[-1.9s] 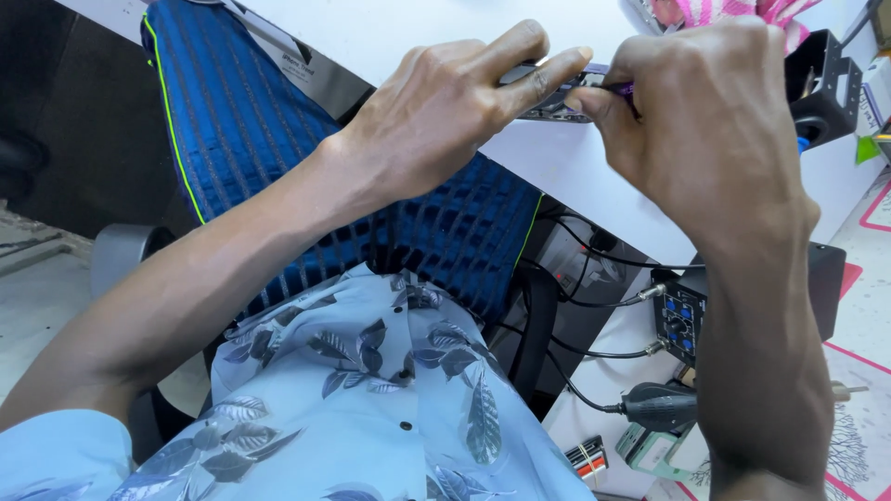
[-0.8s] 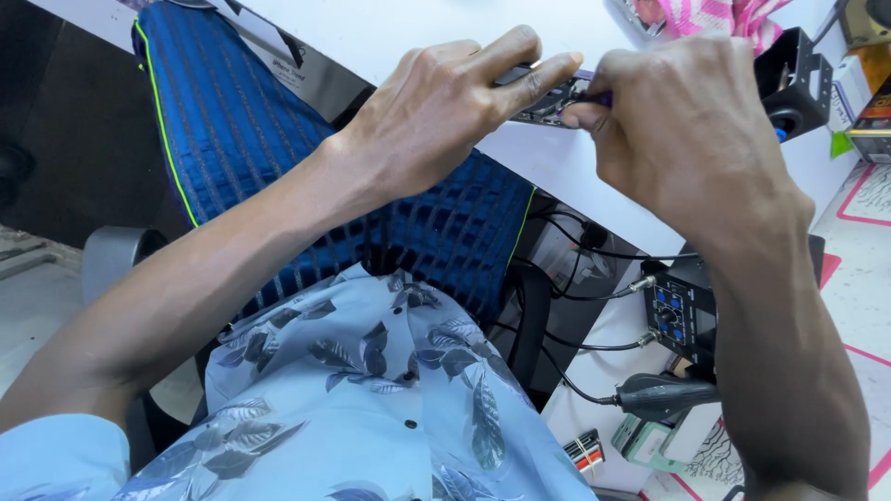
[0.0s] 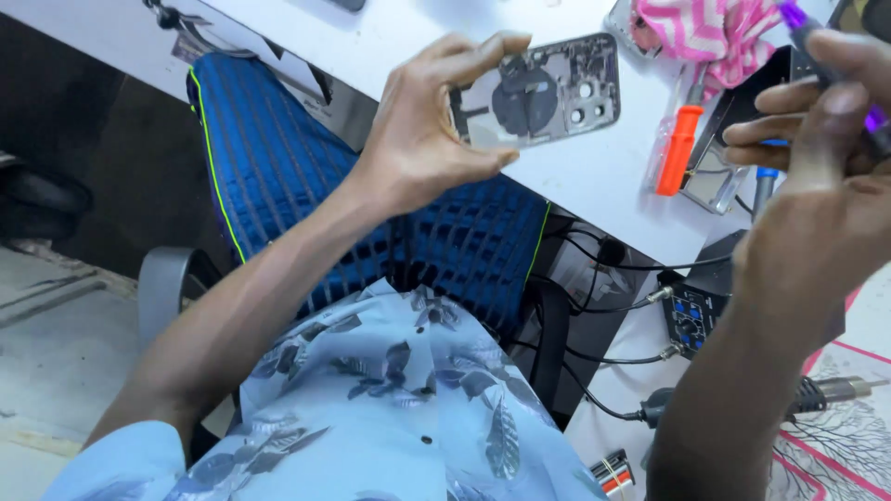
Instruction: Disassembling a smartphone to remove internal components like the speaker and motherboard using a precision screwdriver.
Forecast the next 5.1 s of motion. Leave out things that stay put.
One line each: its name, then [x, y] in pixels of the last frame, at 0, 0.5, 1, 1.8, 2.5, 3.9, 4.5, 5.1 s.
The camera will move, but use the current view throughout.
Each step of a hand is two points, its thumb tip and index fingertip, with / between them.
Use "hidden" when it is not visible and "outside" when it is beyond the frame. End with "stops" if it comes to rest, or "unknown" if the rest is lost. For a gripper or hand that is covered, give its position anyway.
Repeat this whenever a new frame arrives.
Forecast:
opened smartphone chassis: [535, 93] [601, 178] [613, 207] [614, 232] [606, 223] [536, 65] [531, 68] [522, 70]
purple and black precision screwdriver: [833, 70] [733, 83] [736, 89] [760, 97] [752, 88] [680, 142] [579, 89] [550, 71]
left hand: [516, 136]/[523, 32] [575, 248]/[579, 108] [574, 273]/[589, 121] [564, 273]/[574, 123] [556, 264]/[564, 116] [478, 64]/[532, 28] [484, 68]/[524, 30] [474, 62]/[527, 32]
right hand: [815, 82]/[794, 47] [621, 260]/[738, 108] [627, 286]/[756, 123] [539, 238]/[595, 159] [554, 234]/[615, 146] [699, 141]/[704, 132] [600, 69]/[586, 90] [574, 48]/[564, 77]

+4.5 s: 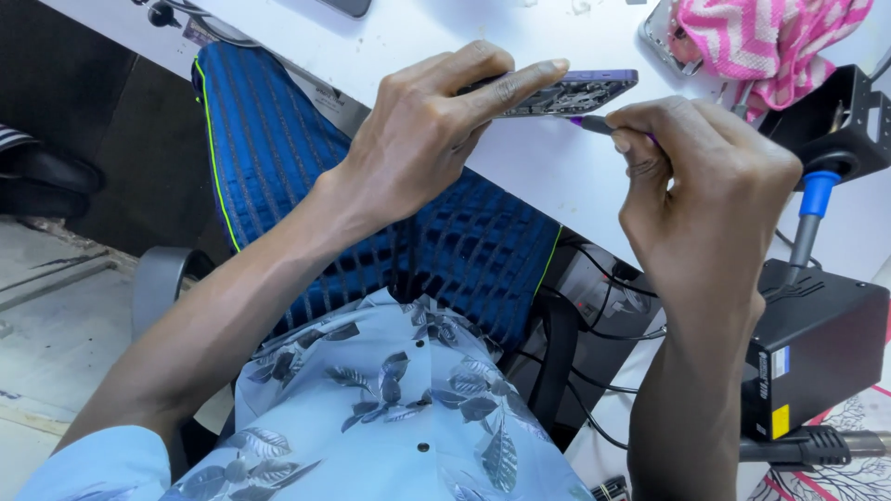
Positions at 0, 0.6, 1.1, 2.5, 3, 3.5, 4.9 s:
opened smartphone chassis: [551, 96] [541, 96] [539, 96] [538, 92] [542, 97] [538, 95] [533, 95]
purple and black precision screwdriver: [604, 127] [572, 105] [561, 93] [569, 93] [573, 102] [580, 90] [594, 94]
right hand: [630, 109]/[612, 127] [601, 84]/[588, 111] [566, 56]/[590, 68] [585, 78]/[583, 60] [589, 78]/[584, 54] [594, 92]/[585, 52] [540, 114]/[591, 78]

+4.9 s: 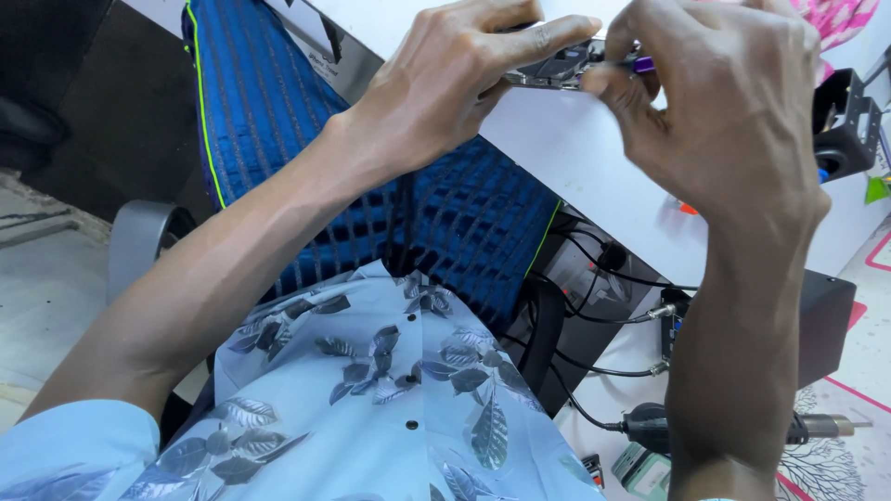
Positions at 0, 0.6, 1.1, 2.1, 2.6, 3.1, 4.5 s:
right hand: [575, 81]/[626, 51] [645, 66]/[656, 44] [645, 75]/[656, 46] [644, 70]/[652, 43] stops

